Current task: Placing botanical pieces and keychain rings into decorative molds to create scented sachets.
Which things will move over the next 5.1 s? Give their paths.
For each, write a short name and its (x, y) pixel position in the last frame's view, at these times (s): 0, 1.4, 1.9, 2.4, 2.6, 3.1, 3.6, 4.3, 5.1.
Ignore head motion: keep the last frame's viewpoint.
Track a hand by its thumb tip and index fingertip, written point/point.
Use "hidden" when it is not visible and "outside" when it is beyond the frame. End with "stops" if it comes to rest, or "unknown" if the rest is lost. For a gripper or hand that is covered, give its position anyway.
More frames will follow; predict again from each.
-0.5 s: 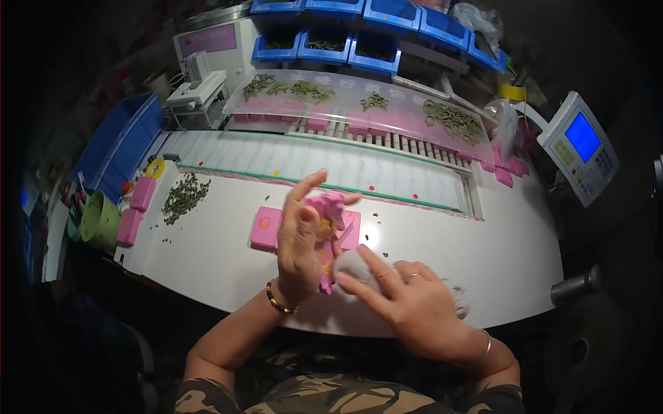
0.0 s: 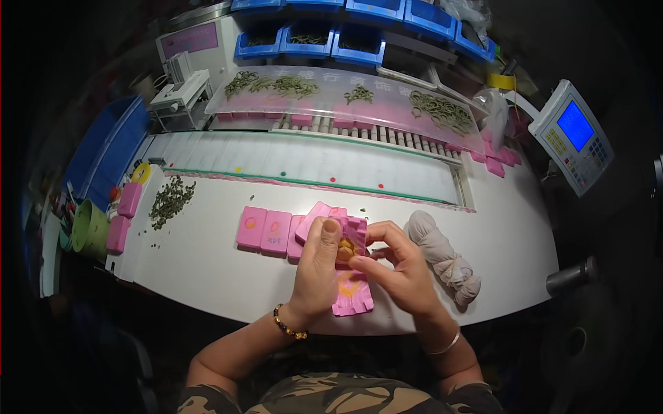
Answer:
pink rubber mold: (349, 243) (366, 257) (354, 255) (360, 267) (360, 241) (286, 152) (277, 143) (181, 138) (181, 138)
pink rubber mold: (315, 220) (315, 220) (315, 220) (315, 220) (315, 220) (315, 220) (315, 220) (341, 224) (336, 222)
left hand: (324, 218)/(346, 232) (348, 263)/(352, 252) (335, 250)/(343, 242) (353, 281)/(350, 260) (361, 271)/(338, 248) (287, 162)/(278, 154) (282, 156)/(273, 140) (319, 249)/(316, 230) (318, 248)/(316, 230)
right hand: (356, 260)/(356, 242) (370, 264)/(370, 250) (363, 262)/(362, 238) (367, 282)/(368, 256) (373, 244)/(377, 224) (441, 221)/(444, 195) (534, 179)/(544, 169) (551, 177)/(556, 171) (556, 181)/(561, 174)

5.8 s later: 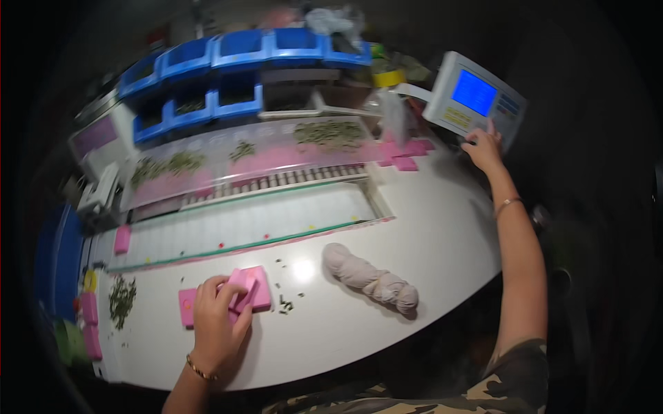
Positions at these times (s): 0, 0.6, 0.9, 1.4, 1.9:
pink rubber mold: (240, 290) (171, 227) (151, 225) (143, 234) (143, 234)
pink rubber mold: (260, 289) (260, 289) (260, 289) (271, 294) (278, 326)
left hand: (244, 305)/(237, 289) (182, 237)/(171, 230) (159, 236)/(149, 225) (259, 301)/(269, 286) (291, 352)/(278, 286)
right hand: (467, 148)/(471, 140) (363, 227)/(360, 212) (290, 301)/(270, 264) (280, 321)/(255, 271) (282, 342)/(268, 306)

